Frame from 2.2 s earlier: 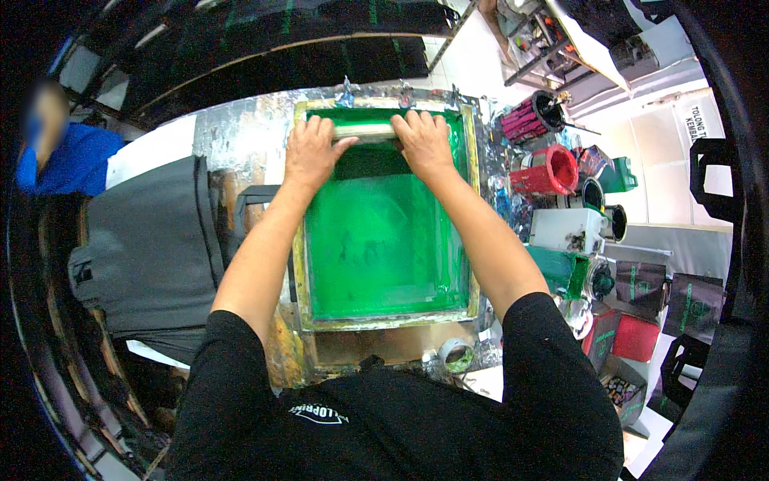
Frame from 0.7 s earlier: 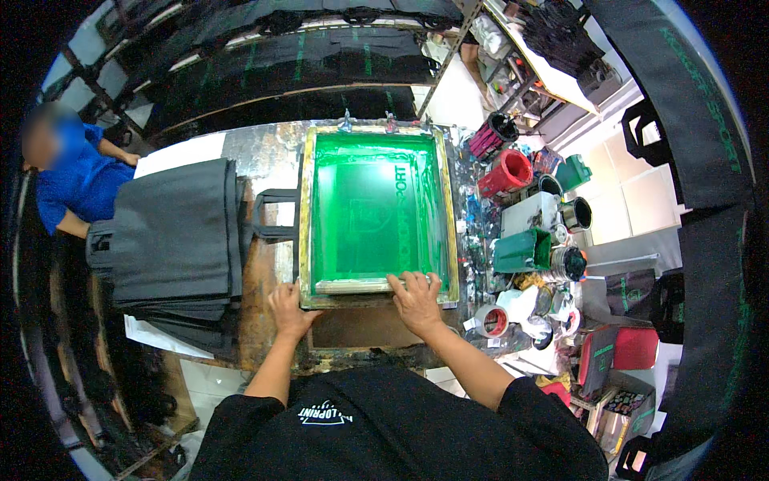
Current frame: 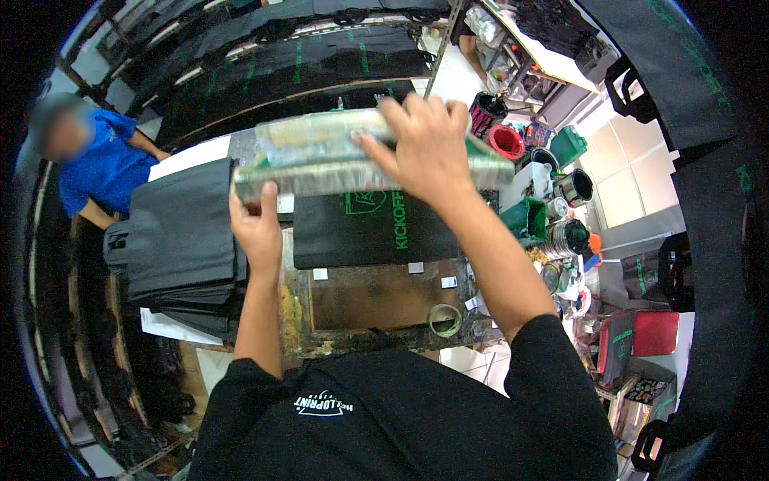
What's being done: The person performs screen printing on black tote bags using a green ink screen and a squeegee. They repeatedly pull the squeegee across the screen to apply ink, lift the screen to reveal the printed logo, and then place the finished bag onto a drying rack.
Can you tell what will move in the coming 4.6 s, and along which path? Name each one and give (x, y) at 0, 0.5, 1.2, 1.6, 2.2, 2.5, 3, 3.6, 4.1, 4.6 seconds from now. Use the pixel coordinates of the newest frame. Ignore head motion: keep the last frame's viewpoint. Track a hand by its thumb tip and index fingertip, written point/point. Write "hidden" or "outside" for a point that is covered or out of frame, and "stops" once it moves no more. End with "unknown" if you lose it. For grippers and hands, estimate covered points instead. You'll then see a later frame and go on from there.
wooden-handled squeegee: (348, 132) (348, 90) (338, 87) (339, 83) (336, 91) (339, 86) (336, 87) (341, 88) (335, 111) (367, 232)
green-inked printing screen frame: (373, 171) (370, 134) (370, 126) (372, 125) (366, 119) (368, 115) (361, 127) (367, 129) (362, 149) (369, 197)
black tote bag: (373, 222) (377, 206) (259, 209) (219, 189) (219, 189) (219, 189) hidden hidden hidden hidden
black tote bag: (180, 228) (180, 228) (180, 228) (181, 227) (183, 226) (194, 214) (341, 203) (374, 205) (366, 216) hidden
left hand: (275, 188)/(246, 170) (320, 261)/(294, 254) (174, 217)/(164, 216) (206, 262)/(180, 259) (213, 263)/(209, 264) (244, 236)/(240, 238) (383, 297)/(370, 255) (418, 302)/(405, 257) (327, 243)/(321, 206) (278, 273)/(304, 272)
right hand: (364, 144)/(390, 113) (353, 88)/(391, 74) (360, 82)/(398, 70) (370, 81)/(406, 68) (365, 87)/(398, 74) (367, 81)/(398, 68) (357, 86)/(395, 73) (356, 86)/(396, 70) (358, 117)/(394, 97) (403, 250)/(397, 221)

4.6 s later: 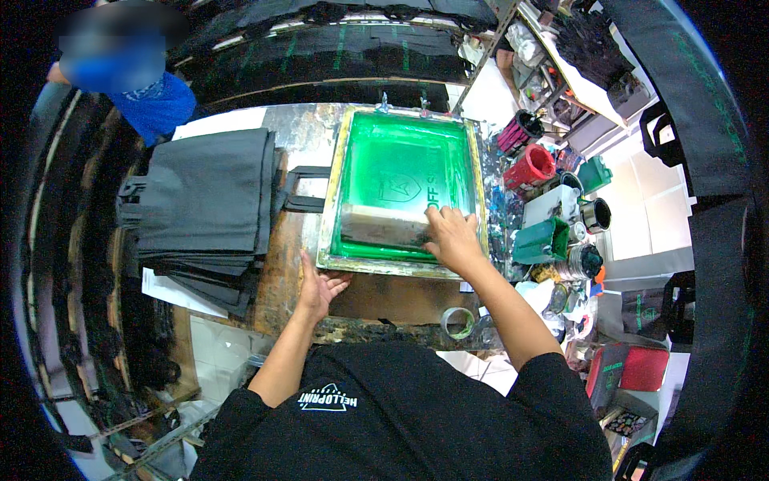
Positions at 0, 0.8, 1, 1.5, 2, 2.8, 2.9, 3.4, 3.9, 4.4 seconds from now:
wooden-handled squeegee: (396, 224) (395, 144) (396, 131) (399, 134) (401, 141) (393, 253) (392, 259) (390, 262) (391, 240) (410, 105)
green-inked printing screen frame: (404, 190) (404, 195) (404, 196) (405, 195) (405, 195) (405, 195) (405, 195) (405, 195) (409, 188) (417, 144)
left hand: (301, 251)/(323, 255) (305, 257)/(331, 269) (306, 259)/(332, 279) (387, 148)/(368, 127) (389, 148)/(364, 140) (376, 262)/(355, 248) (374, 267)/(355, 252) (342, 284)/(318, 251) (337, 266)/(309, 233) (337, 222)/(301, 202)
right hand: (429, 247)/(428, 217) (428, 150)/(420, 138) (424, 143)/(420, 120) (428, 141)/(422, 130) (427, 153)/(429, 143) (427, 262)/(428, 250) (426, 267)/(427, 255) (419, 277)/(416, 259) (427, 253)/(428, 225) (431, 108)/(460, 101)

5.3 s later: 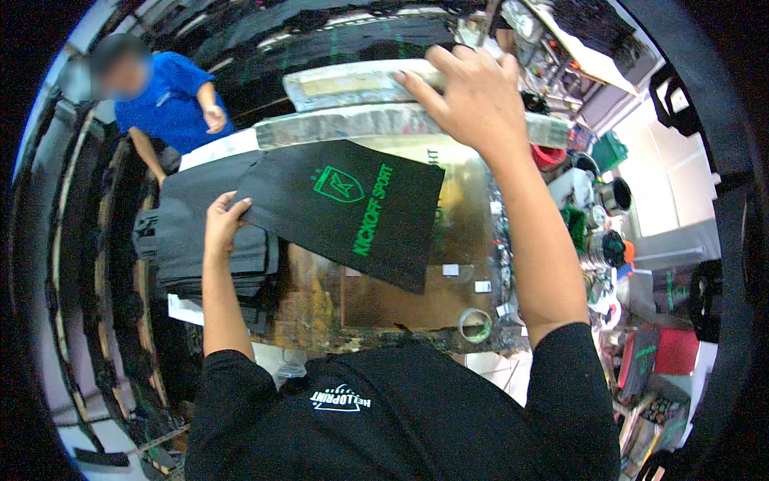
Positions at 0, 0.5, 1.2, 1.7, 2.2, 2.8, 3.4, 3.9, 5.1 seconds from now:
wooden-handled squeegee: (375, 87) (384, 78) (375, 82) (372, 90) (383, 85) (377, 80) (391, 169) (405, 253) (400, 139)
green-inked printing screen frame: (402, 124) (418, 111) (411, 108) (396, 126) (410, 124) (405, 119) (405, 164) (409, 194) (409, 196)
black tote bag: (346, 207) (36, 219) (36, 219) (36, 219) hidden hidden hidden hidden hidden
black tote bag: (198, 210) (205, 212) (215, 214) (213, 215) (373, 204) (410, 202) (405, 251) stops
left hand: (248, 200)/(242, 191) (220, 245)/(197, 244) (264, 256)/(242, 247) (244, 232)/(239, 233) (415, 293)/(400, 245) (455, 297)/(442, 251) (257, 224)/(312, 203) (323, 270)/(353, 271) (367, 221)/(356, 225)
right hand: (402, 78)/(437, 66) (424, 77)/(456, 69) (417, 81)/(446, 68) (400, 86)/(433, 77) (402, 82)/(437, 71) (401, 78)/(443, 69) (417, 185)/(441, 153) (445, 263)/(438, 237) (435, 145)/(426, 125)

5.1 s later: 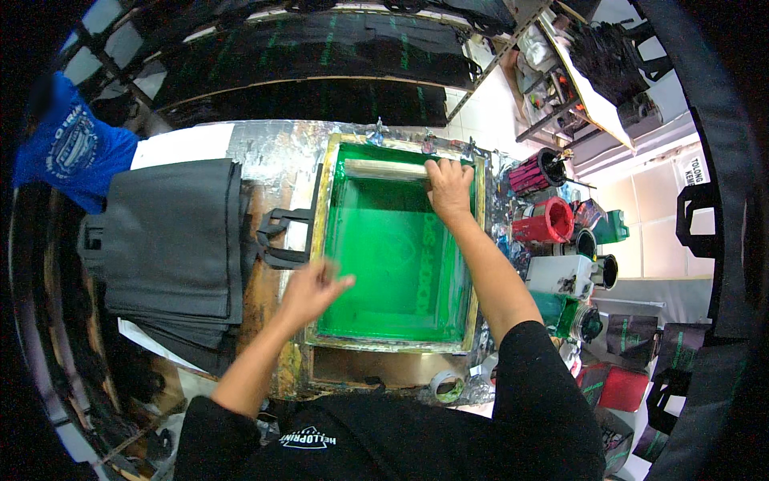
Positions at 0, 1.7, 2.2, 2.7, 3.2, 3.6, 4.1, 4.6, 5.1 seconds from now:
wooden-handled squeegee: (394, 171) (380, 315) (384, 328) (402, 315) (442, 190) (448, 160) (434, 172) (444, 156) (435, 159)
green-inked printing screen frame: (396, 243) (396, 243) (396, 243) (416, 247) (420, 186) (423, 171) (418, 176) (438, 165) (431, 166)
black tote bag: (406, 351) (406, 351) (406, 351) (406, 351) (406, 351) (425, 311) (336, 420) hidden hidden
left hand: (351, 279)/(335, 276) (351, 331)/(330, 293) (325, 338)/(304, 301) (318, 327)/(273, 283) (324, 294)/(285, 276) (323, 290)/(298, 276) (170, 250)/(161, 229) (138, 287)/(124, 288) (225, 303)/(195, 284)
right hand: (433, 185)/(429, 161) (418, 324)/(419, 305) (419, 343)/(417, 328) (444, 327)/(460, 301) (487, 199)/(527, 179) (499, 174)/(536, 155) (484, 191)/(519, 164) (510, 185)/(542, 171) (499, 190)/(533, 174)

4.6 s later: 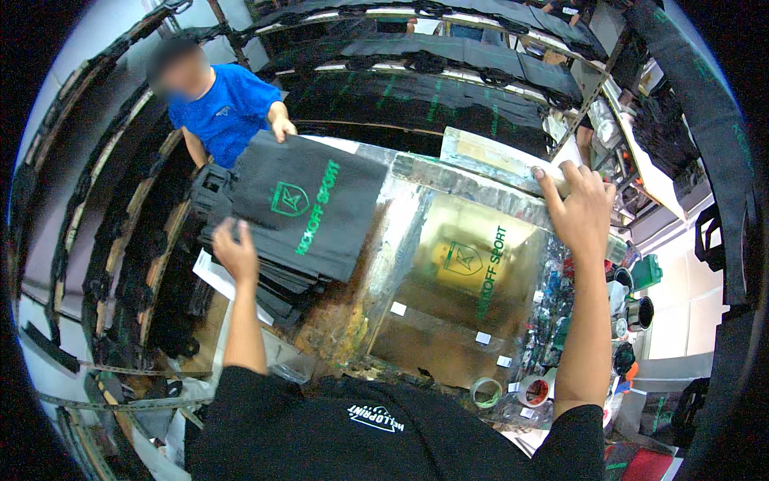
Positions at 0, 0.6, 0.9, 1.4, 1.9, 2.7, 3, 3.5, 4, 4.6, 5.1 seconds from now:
wooden-handled squeegee: (505, 160) (499, 159) (498, 167) (502, 167) (502, 164) (503, 164) (493, 165) (459, 283) (449, 296) (474, 202) (469, 203)
green-inked printing screen frame: (505, 190) (500, 190) (501, 199) (502, 203) (501, 200) (503, 201) (496, 202) (470, 259) stops
black tote bag: (286, 208) (286, 208) (276, 205) (279, 199) (435, 248) (465, 266) (463, 267) hidden hidden hidden hidden
left hand: (244, 225)/(231, 221) (309, 272)/(288, 249) (297, 259)/(292, 252) (308, 223)/(297, 231) (445, 342)/(447, 303) (471, 372)/(481, 328) (456, 307)/(452, 283) (361, 288)/(389, 297) (368, 296)/(388, 308) (365, 303)/(373, 321) (438, 249)/(424, 229)
right hand: (540, 174)/(563, 175) (533, 175)/(556, 175) (530, 180)/(554, 178) (531, 177)/(555, 182) (527, 171)/(552, 174) (528, 172)/(552, 169) (521, 174)/(548, 173) (489, 309)/(497, 283) (478, 322)/(485, 299) (498, 221)/(503, 199) (497, 218)/(497, 201)

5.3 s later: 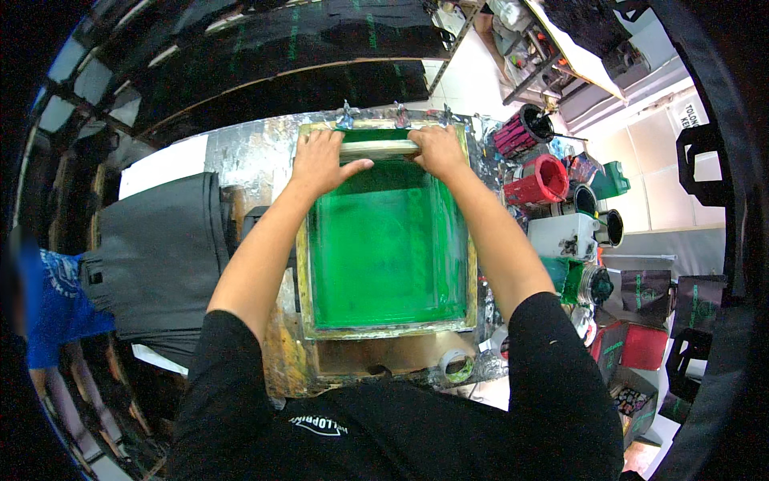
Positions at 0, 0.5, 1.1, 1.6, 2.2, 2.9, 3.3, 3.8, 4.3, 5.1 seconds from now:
wooden-handled squeegee: (376, 149) (378, 182) (383, 304) (376, 311) (385, 295) (391, 128) (391, 120) (366, 124) (369, 125) (372, 128)
green-inked printing screen frame: (387, 228) (387, 228) (387, 228) (387, 228) (401, 223) (402, 155) (396, 142) (389, 141) (395, 140) (405, 138)
black tote bag: hidden hidden hidden hidden hidden (387, 228) (358, 239) (172, 267) (116, 327) (116, 327)
left hand: (368, 160)/(338, 136) (366, 194)/(334, 185) (369, 319)/(343, 308) (329, 327)/(296, 302) (302, 317)/(253, 280) (323, 285)/(301, 277) (252, 232)/(239, 219) (116, 340)/(107, 344) (257, 314)/(247, 305) (228, 285)/(223, 278)
right hand: (416, 158)/(414, 143) (415, 192)/(413, 177) (422, 304)/(418, 290) (418, 321)/(413, 305) (423, 304)/(449, 272) (451, 136)/(500, 118) (445, 121)/(490, 104) (437, 132)/(487, 118) unknown

